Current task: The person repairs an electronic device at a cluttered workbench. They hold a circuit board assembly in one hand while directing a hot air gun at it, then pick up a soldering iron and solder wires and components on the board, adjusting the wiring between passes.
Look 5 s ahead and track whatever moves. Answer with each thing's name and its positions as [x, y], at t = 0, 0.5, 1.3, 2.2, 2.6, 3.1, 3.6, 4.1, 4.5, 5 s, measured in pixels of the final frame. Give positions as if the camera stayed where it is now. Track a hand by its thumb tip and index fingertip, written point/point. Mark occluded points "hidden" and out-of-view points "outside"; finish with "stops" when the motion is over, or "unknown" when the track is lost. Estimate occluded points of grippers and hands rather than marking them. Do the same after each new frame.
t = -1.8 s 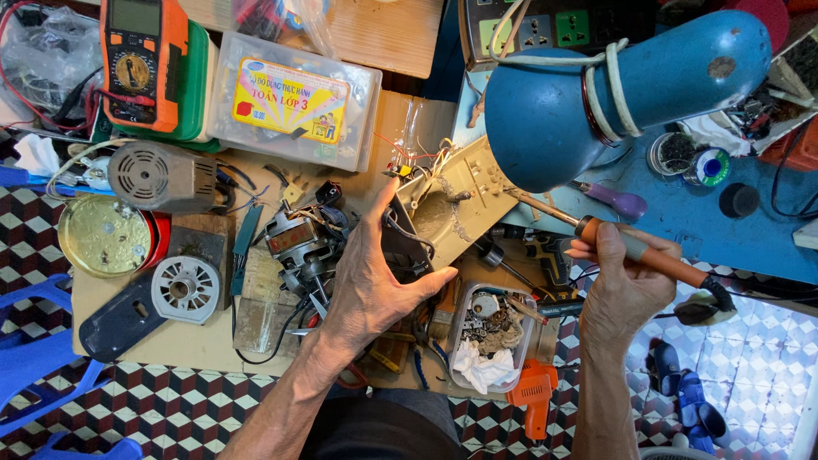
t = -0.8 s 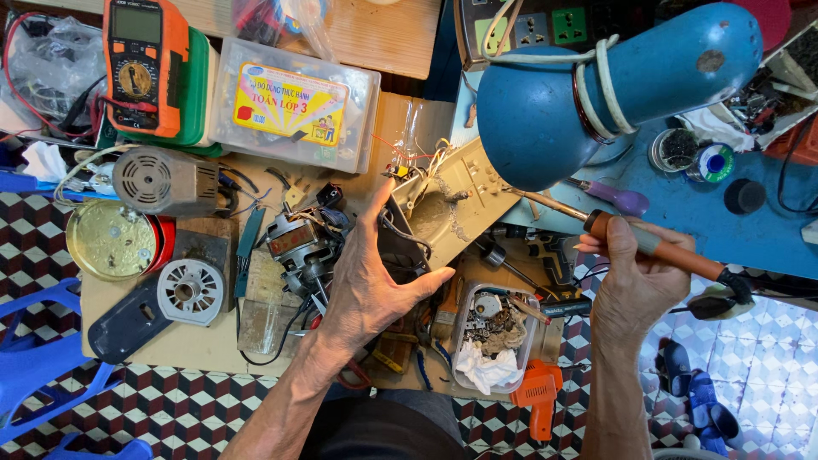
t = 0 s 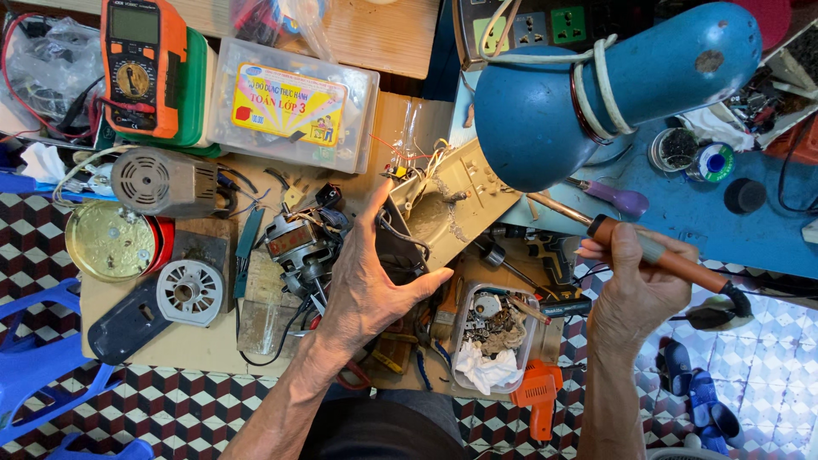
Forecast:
orange-handled soldering iron: [629, 240] [618, 235] [616, 234] [612, 232] [622, 235] [627, 235] [621, 233] [622, 237] [619, 234] [623, 241]
right hand: [625, 230]/[641, 234] [615, 224]/[628, 231] [610, 226]/[629, 228] [609, 219]/[624, 224] [617, 225]/[635, 229] [621, 225]/[638, 230] [618, 221]/[635, 227] [620, 224]/[635, 230] stops

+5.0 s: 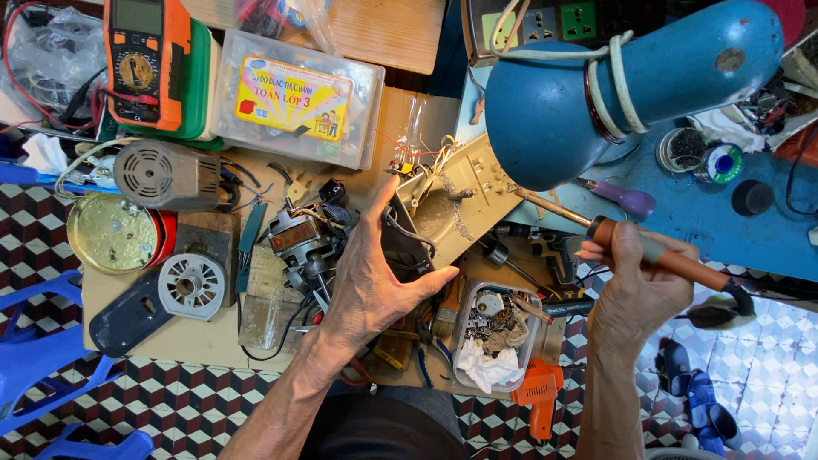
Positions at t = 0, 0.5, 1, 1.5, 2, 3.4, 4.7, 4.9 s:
orange-handled soldering iron: [629, 241] [620, 234] [627, 237] [622, 233] [622, 232] [620, 229] [601, 255] [601, 247]
right hand: [629, 226]/[641, 233] [617, 222]/[631, 227] [623, 225]/[641, 231] [617, 223]/[633, 228] [618, 221]/[634, 225] [618, 217]/[633, 223] [594, 242]/[618, 247] [593, 235]/[617, 243]

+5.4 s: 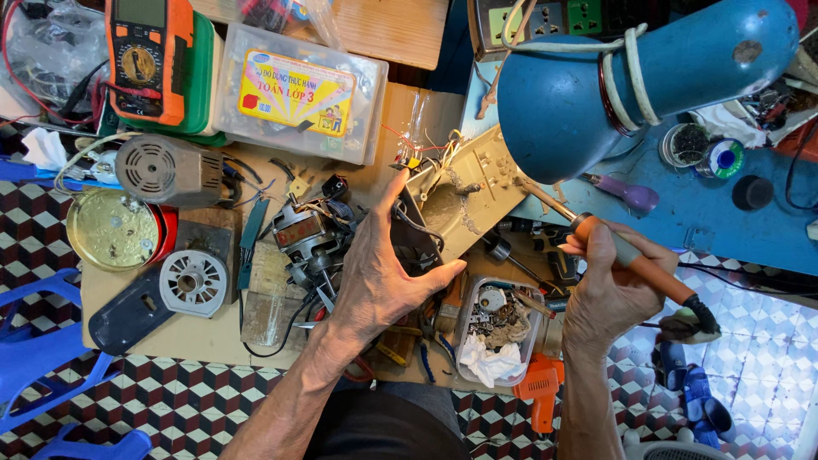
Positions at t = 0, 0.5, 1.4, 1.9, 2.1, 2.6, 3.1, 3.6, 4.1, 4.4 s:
orange-handled soldering iron: [606, 243] [607, 242] [620, 241] [613, 236] [612, 235] [601, 224] [607, 226] [614, 225] [618, 226] [620, 228]
right hand: [602, 231]/[624, 237] [601, 228]/[625, 235] [619, 225]/[635, 233] [608, 226]/[625, 230] [606, 223]/[625, 230] [590, 218]/[615, 220] [598, 218]/[622, 223] [604, 215]/[625, 222] [612, 214]/[628, 223] [615, 218]/[634, 224]

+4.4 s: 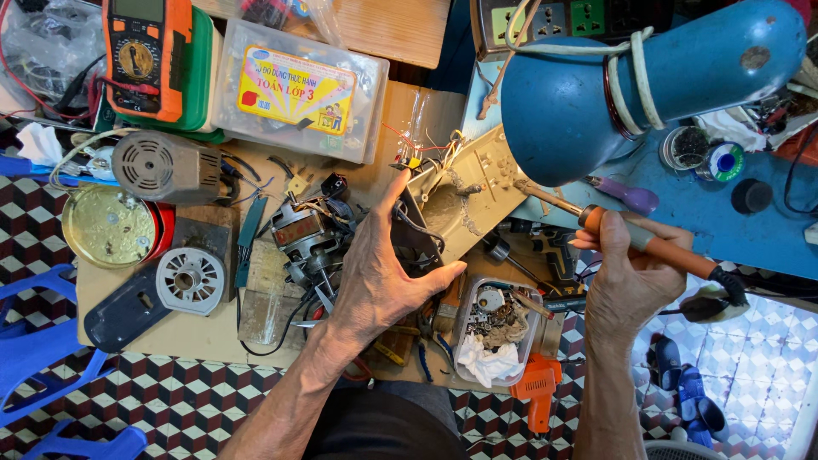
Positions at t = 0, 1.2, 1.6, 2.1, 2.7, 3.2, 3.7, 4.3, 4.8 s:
orange-handled soldering iron: [620, 230] [619, 229] [619, 231] [618, 230] [620, 232] [634, 234] [638, 228] [641, 224] [629, 219]
right hand: [614, 220]/[634, 226] [615, 221]/[631, 227] [614, 222]/[632, 229] [615, 222]/[632, 229] [618, 222]/[635, 229] [628, 229]/[644, 235] [627, 220]/[645, 219] [622, 227]/[644, 212] [608, 221]/[629, 206]

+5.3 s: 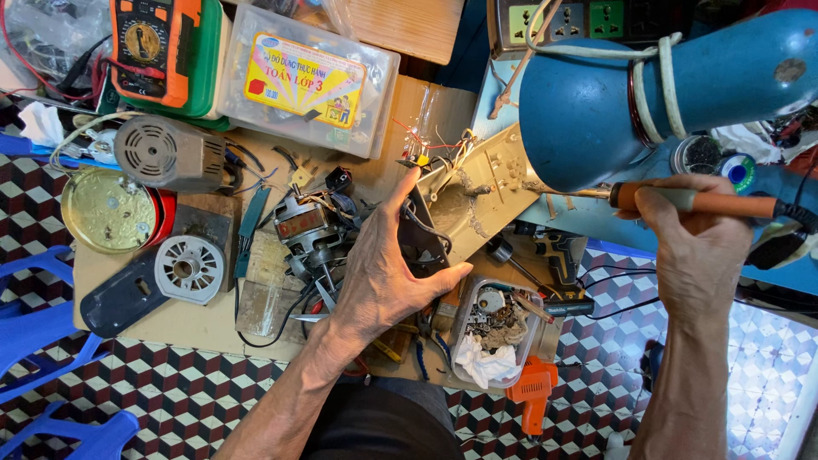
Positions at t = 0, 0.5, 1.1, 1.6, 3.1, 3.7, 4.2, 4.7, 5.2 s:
orange-handled soldering iron: [658, 198] [670, 208] [661, 223] [650, 222] [509, 340] [479, 340] stops
looped piece of white wire: hidden hidden hidden hidden hidden hidden hidden [540, 288] [665, 211]
left hand: [466, 276]/[410, 172] [466, 277]/[409, 173] [465, 277]/[409, 173] [466, 277]/[411, 173] [363, 288]/[343, 239] [459, 286]/[459, 270] [472, 256]/[469, 254] [576, 351]/[588, 337] [450, 288]/[386, 187]
right hand: [647, 197]/[663, 186] [670, 202]/[676, 204] [661, 212]/[670, 214] [653, 205]/[664, 224] [520, 320]/[513, 318] [507, 346]/[500, 344] [525, 363]/[518, 358] [541, 303]/[543, 281] [613, 196]/[612, 190]

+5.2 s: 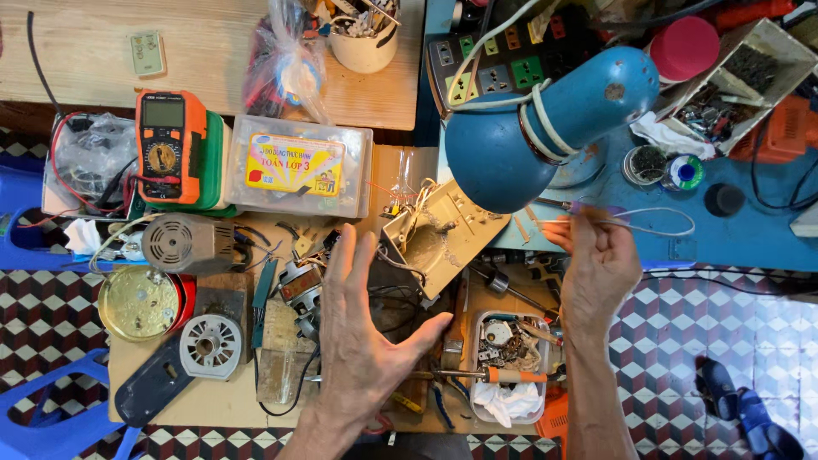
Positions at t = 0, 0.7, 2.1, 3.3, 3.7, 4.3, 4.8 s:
looped piece of white wire: [633, 217] [532, 263] [539, 259] [576, 236] [580, 236] [580, 234] [579, 223]
left hand: [442, 322]/[363, 237] [435, 306]/[366, 225] [433, 309]/[364, 228] [437, 310]/[370, 228] stops
right hand: [581, 213]/[581, 207] [514, 245]/[512, 235] [526, 245]/[525, 238] [541, 225]/[538, 221] [543, 225]/[539, 220] [541, 227]/[539, 220] [537, 221]/[534, 215]

